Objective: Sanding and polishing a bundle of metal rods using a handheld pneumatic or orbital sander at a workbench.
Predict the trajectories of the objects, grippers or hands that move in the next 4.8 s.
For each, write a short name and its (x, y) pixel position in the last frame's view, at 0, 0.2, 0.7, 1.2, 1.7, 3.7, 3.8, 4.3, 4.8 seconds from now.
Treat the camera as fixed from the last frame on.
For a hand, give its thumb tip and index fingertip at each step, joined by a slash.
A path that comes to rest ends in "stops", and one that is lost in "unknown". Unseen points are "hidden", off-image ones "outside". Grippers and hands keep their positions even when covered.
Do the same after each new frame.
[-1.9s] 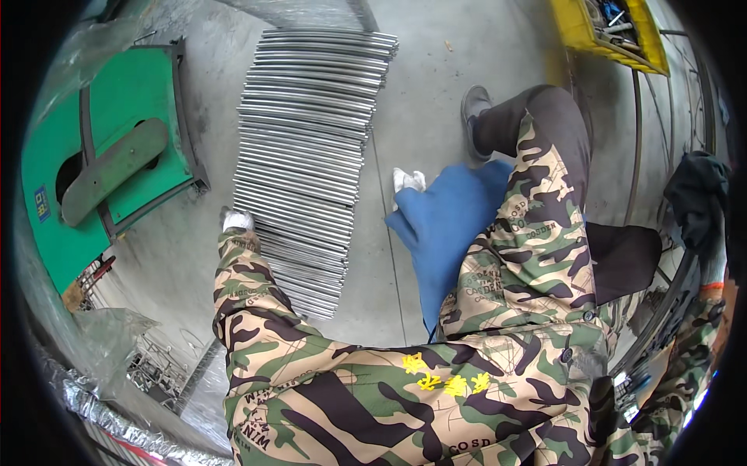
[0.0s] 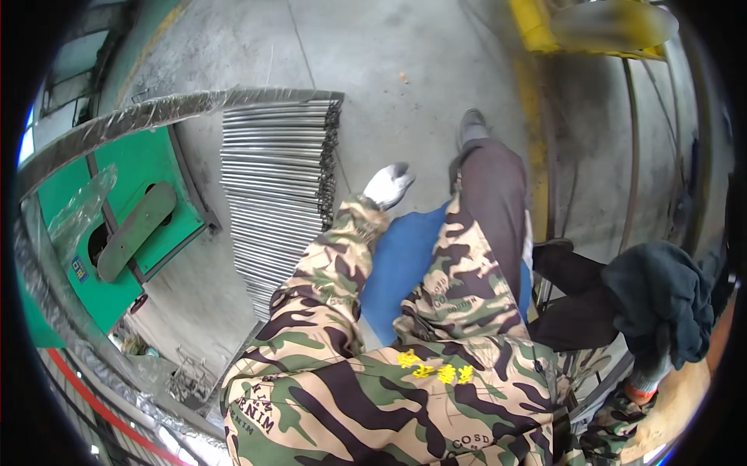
dark blue-gray rag: (662, 301) (650, 304) (677, 363) (656, 337) stops
bundle of metal rods: hidden hidden hidden hidden (699, 309) (701, 292) stops
left hand: (418, 174)/(410, 165) (375, 180)/(371, 170) (562, 166)/(583, 119) (659, 198)/(687, 171) (648, 184)/(680, 160) (642, 183)/(677, 159) unknown
right hand: (676, 324)/(682, 314) (628, 331)/(642, 319) (681, 362)/(690, 360) (658, 339)/(666, 337) (684, 301)/(684, 297) (686, 292)/(682, 294) (686, 293)/(682, 295) (681, 303)/(680, 303) (679, 307)/(680, 304)

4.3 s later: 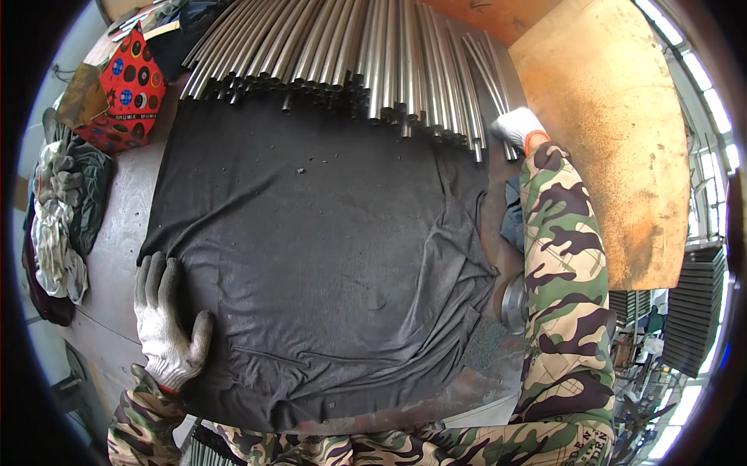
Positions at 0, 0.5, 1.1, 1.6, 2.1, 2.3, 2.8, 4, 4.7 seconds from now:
bundle of metal rods: (493, 89) (494, 91) (574, 128) (146, 369) (160, 336) (171, 344) (148, 306) (440, 423) (338, 348)
large black cloth: (321, 262) (321, 262) (321, 262) (321, 262) (324, 255) (327, 280) (327, 283) (309, 301) (309, 301)
right hand: (499, 132)/(502, 131) (505, 136)/(503, 132) (548, 179)/(539, 180) (260, 357)/(295, 287) (428, 340)/(462, 287) (436, 353)/(467, 318) (406, 396)/(421, 363) (530, 388)/(545, 381) (473, 283)/(471, 275)

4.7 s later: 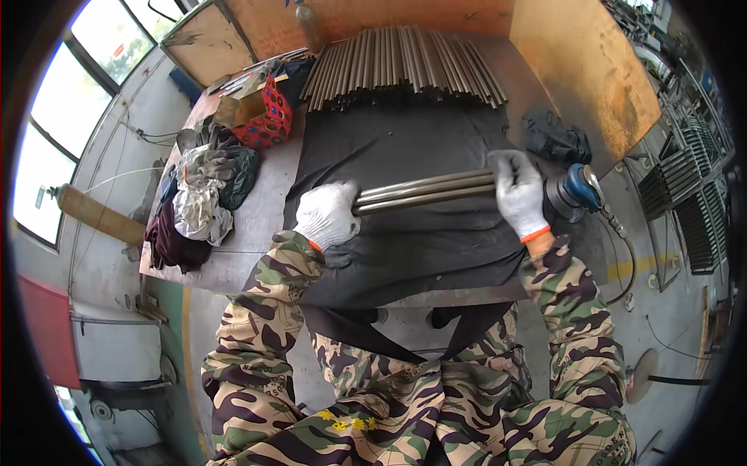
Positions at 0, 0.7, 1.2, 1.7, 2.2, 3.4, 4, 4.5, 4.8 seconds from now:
bundle of metal rods: (414, 192) (408, 214) (410, 197) (405, 198) (419, 207) (404, 198) (416, 198) (411, 198) (416, 194)
left hand: (353, 214)/(352, 200) (367, 237)/(344, 189) (371, 212)/(347, 164) (366, 226)/(344, 171) (365, 237)/(338, 181) (359, 202)/(318, 162) (369, 230)/(346, 174) (361, 231)/(341, 173) (358, 227)/(341, 175)
right hand: (496, 160)/(494, 157) (469, 218)/(470, 173) (460, 186)/(470, 146) (454, 211)/(458, 160) (500, 100)/(501, 95) (476, 172)/(469, 159) (478, 175)/(475, 149) (472, 173)/(469, 151) (544, 162)/(550, 129)

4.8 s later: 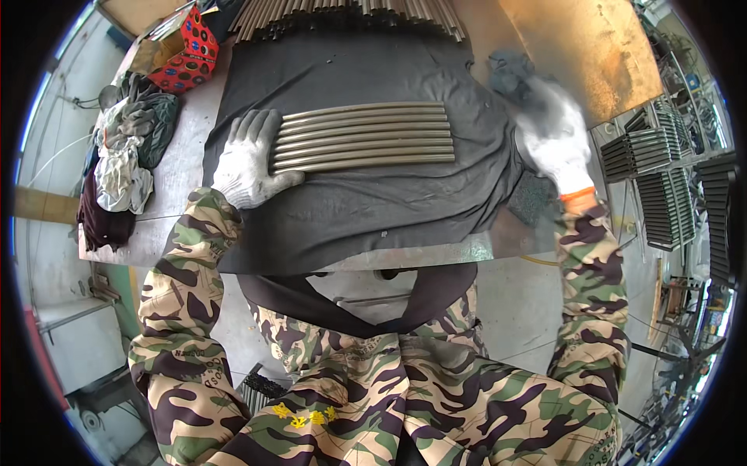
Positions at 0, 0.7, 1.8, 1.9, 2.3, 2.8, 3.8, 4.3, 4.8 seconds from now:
bundle of metal rods: (364, 135) (353, 131) (351, 125) (353, 127) (348, 131) (351, 140) (340, 136) (348, 139) (343, 135)
blue pneumatic orbital sander: (540, 134) (560, 131) (403, 115) (401, 126) (407, 114) (461, 129) (410, 111) (442, 115) (436, 130)
left hand: (294, 175)/(274, 113) (336, 139)/(307, 95) (342, 116)/(307, 86) (340, 114)/(306, 84) (330, 120)/(302, 87) (305, 131)/(288, 95) (326, 124)/(304, 102) (308, 121)/(289, 90) (312, 121)/(292, 89)
right hand: (521, 113)/(534, 79) (562, 124)/(566, 101) (432, 101)/(438, 77) (430, 103)/(436, 79) (425, 103)/(433, 75) (426, 118)/(422, 98) (418, 108)/(412, 88) (412, 125)/(399, 98) (405, 135)/(397, 108)

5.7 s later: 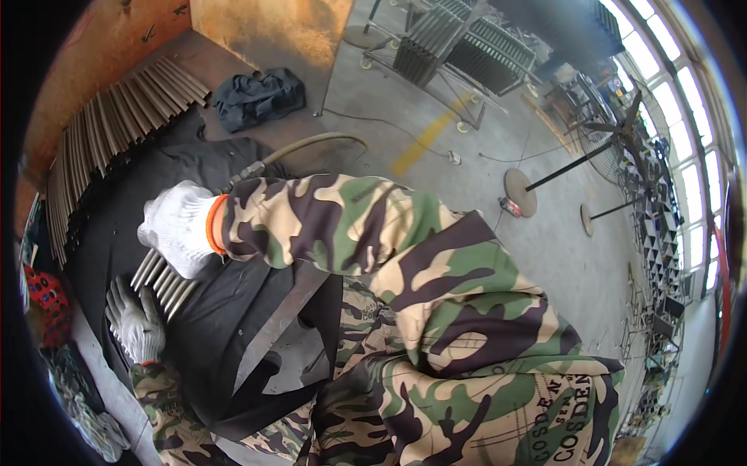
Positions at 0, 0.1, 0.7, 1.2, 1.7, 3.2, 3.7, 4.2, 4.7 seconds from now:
bundle of metal rods: (169, 280) (170, 282) (171, 270) (179, 272) (181, 276) (182, 268) (184, 270) (179, 277) (181, 280)
blue pneumatic orbital sander: (181, 239) (174, 234) (185, 222) (202, 230) (206, 233) (193, 239) (186, 228) (197, 251) (183, 243)
left hand: (140, 290)/(114, 277) (141, 293)/(115, 276) (149, 278)/(123, 271) (158, 288)/(130, 279) (159, 286)/(131, 282) (159, 252)/(135, 252) (158, 264)/(129, 260) (159, 268)/(130, 261) (160, 282)/(135, 274)
right hand: (183, 249)/(170, 241) (181, 246)/(168, 242) (181, 213)/(171, 202) (198, 226)/(179, 215) (197, 229)/(182, 214) (190, 233)/(169, 220) (186, 229)/(164, 214) (189, 247)/(171, 231) (181, 245)/(171, 226)

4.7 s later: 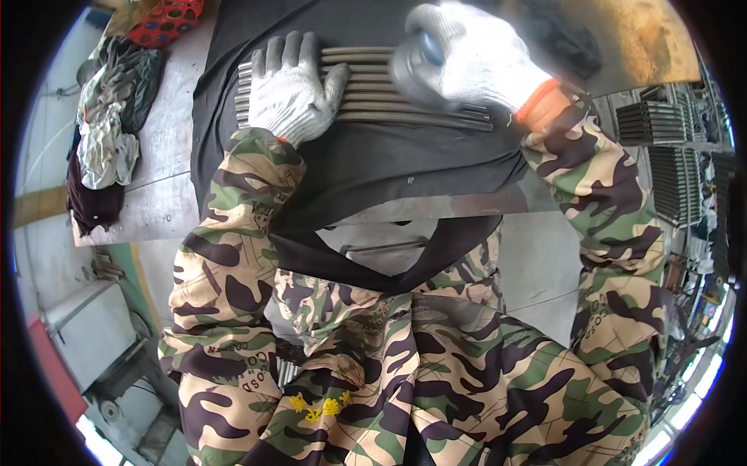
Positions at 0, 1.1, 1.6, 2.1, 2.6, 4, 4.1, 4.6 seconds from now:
bundle of metal rods: (364, 86) (371, 81) (364, 92) (367, 97) (360, 92) (367, 95) (350, 94) (330, 87)
blue pneumatic orbital sander: (423, 61) (457, 76) (447, 79) (435, 70) (410, 72) (520, 59) (553, 67) (571, 134)
left hand: (340, 68)/(316, 39) (338, 57)/(312, 31) (338, 77)/(315, 46) (347, 79)/(329, 49) (331, 67)/(304, 39) (398, 130)/(375, 50) (419, 138)/(410, 57) (410, 114)/(404, 49)
right hand: (421, 60)/(423, 36) (453, 72)/(459, 48) (450, 74)/(442, 45) (437, 73)/(433, 42) (412, 67)/(407, 38) (522, 64)/(532, 26) (554, 71)/(568, 39) (577, 136)/(587, 106)

